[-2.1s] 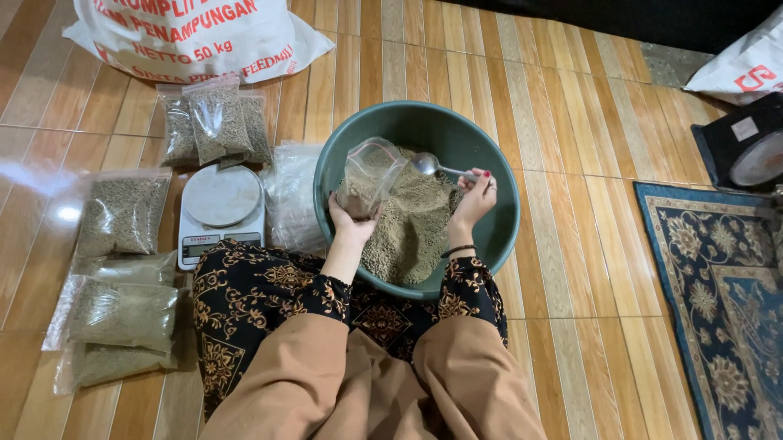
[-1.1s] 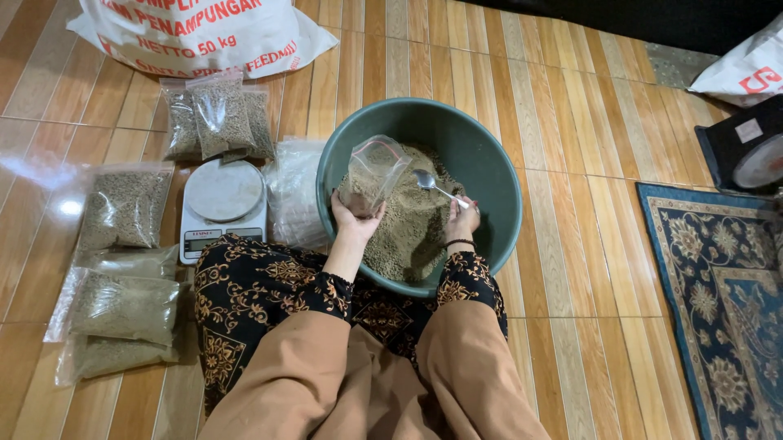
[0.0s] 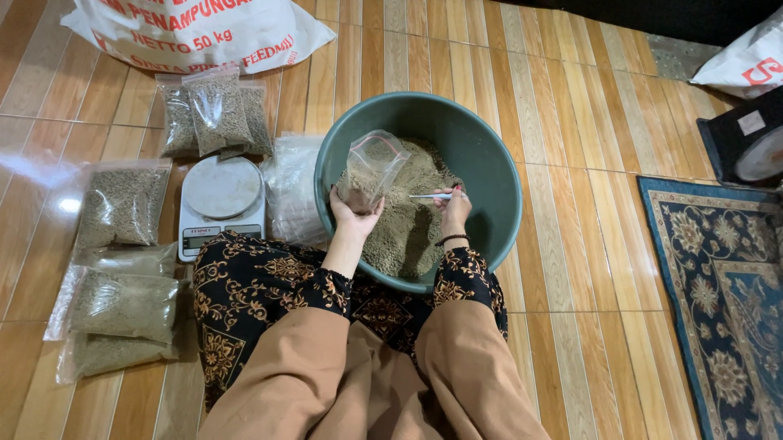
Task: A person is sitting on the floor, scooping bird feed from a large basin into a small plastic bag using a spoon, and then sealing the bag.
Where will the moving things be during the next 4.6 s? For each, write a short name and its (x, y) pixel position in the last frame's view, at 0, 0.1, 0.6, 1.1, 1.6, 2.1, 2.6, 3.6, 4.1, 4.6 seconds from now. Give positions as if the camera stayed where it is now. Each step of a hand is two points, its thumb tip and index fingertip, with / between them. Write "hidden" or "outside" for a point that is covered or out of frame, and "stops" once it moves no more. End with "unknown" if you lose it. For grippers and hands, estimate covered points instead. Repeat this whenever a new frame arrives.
metal spoon: (423, 196) (426, 194) (453, 186) (485, 145) (424, 151) (467, 167) (451, 186) (428, 192) stops
left hand: (329, 184)/(352, 195) (329, 183)/(352, 194) (331, 183)/(353, 194) (336, 185)/(357, 195) (338, 185)/(356, 195) (337, 176)/(360, 186) (348, 166)/(371, 177) (343, 185)/(364, 193) stops
right hand: (462, 187)/(449, 191) (467, 186)/(453, 189) (497, 187)/(480, 189) (544, 144)/(521, 146) (452, 144)/(438, 147) (510, 162)/(493, 164) (493, 178)/(477, 181) (450, 179)/(444, 185) stops

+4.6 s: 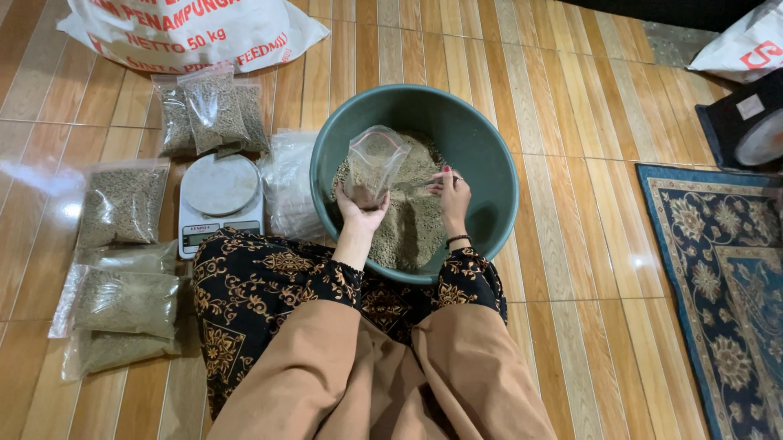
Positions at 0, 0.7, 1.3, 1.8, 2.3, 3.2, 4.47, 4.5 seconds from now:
metal spoon: (423, 186) (413, 184) (397, 189) (406, 189) (409, 188) (433, 188) (428, 194) (428, 194)
right hand: (449, 169)/(435, 178) (424, 172)/(419, 188) (395, 188)/(403, 186) (404, 182)/(417, 168) (407, 176)/(414, 183) (458, 172)/(446, 183) (451, 174)/(440, 185) (451, 174)/(440, 185)

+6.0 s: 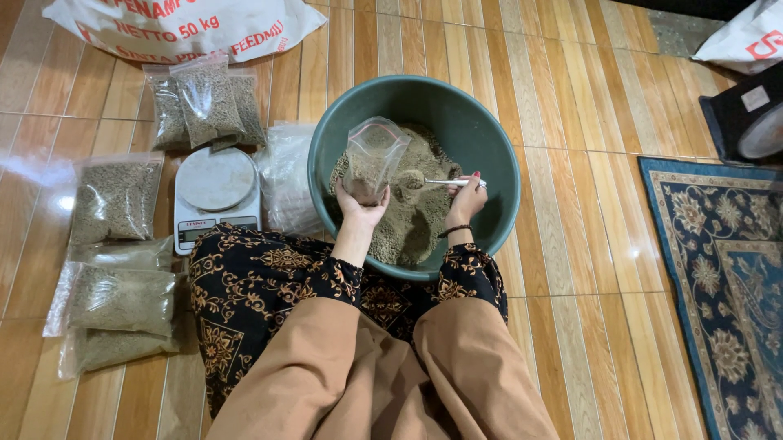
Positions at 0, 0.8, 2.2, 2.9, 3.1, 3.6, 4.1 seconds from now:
metal spoon: (440, 182) (452, 175) (418, 137) (446, 170) (440, 172) (437, 179) (424, 184)
right hand: (479, 173)/(461, 178) (493, 171)/(474, 175) (455, 136)/(438, 139) (489, 169)/(472, 170) (474, 163)/(458, 169) (477, 174)/(462, 175) (456, 172)/(441, 177)

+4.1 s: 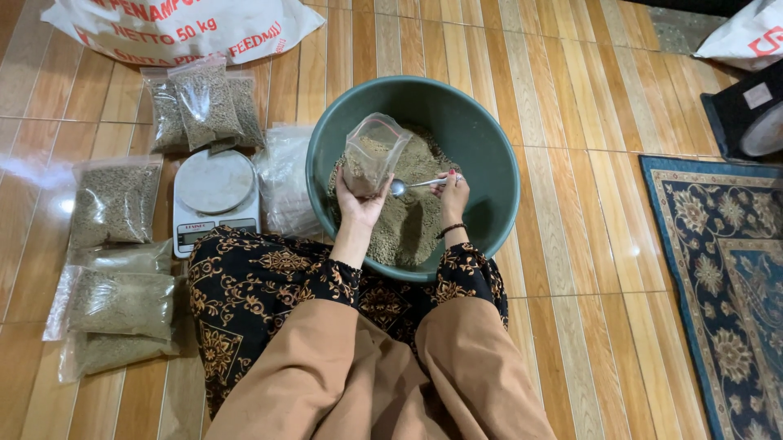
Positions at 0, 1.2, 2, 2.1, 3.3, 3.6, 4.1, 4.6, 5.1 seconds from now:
small clear zip bag of feed: (371, 155) (368, 154) (367, 164) (368, 168) (377, 179) (404, 173) (423, 143) (398, 151) (405, 155)
left hand: (341, 169)/(361, 172) (336, 166)/(357, 172) (337, 168)/(360, 174) (338, 167)/(361, 170) (336, 165)/(368, 167) (364, 157)/(397, 166) (412, 180)/(396, 165) (410, 203)/(392, 173) (400, 198)/(392, 176)
right hand: (456, 171)/(441, 177) (461, 168)/(444, 176) (459, 161)/(445, 170) (451, 162)/(440, 171) (378, 204)/(395, 172) (383, 204)/(401, 171) (415, 185)/(428, 169) (393, 200)/(406, 167) (396, 204)/(407, 184)

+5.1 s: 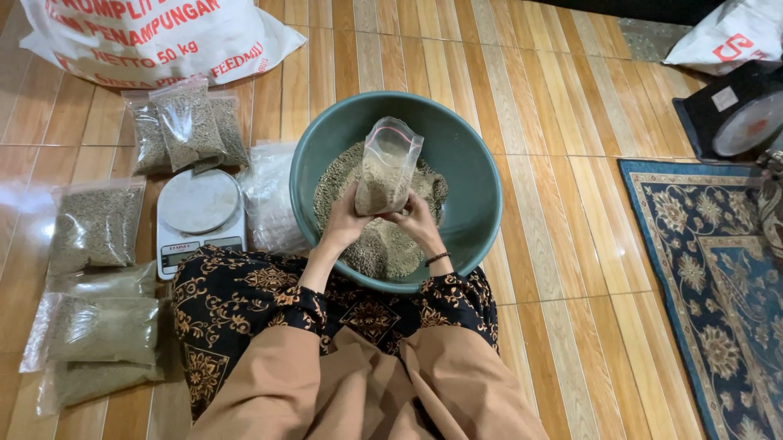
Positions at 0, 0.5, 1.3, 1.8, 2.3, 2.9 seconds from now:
small clear zip bag of feed: (387, 169) (386, 169) (383, 169) (383, 171) (382, 176) (380, 210)

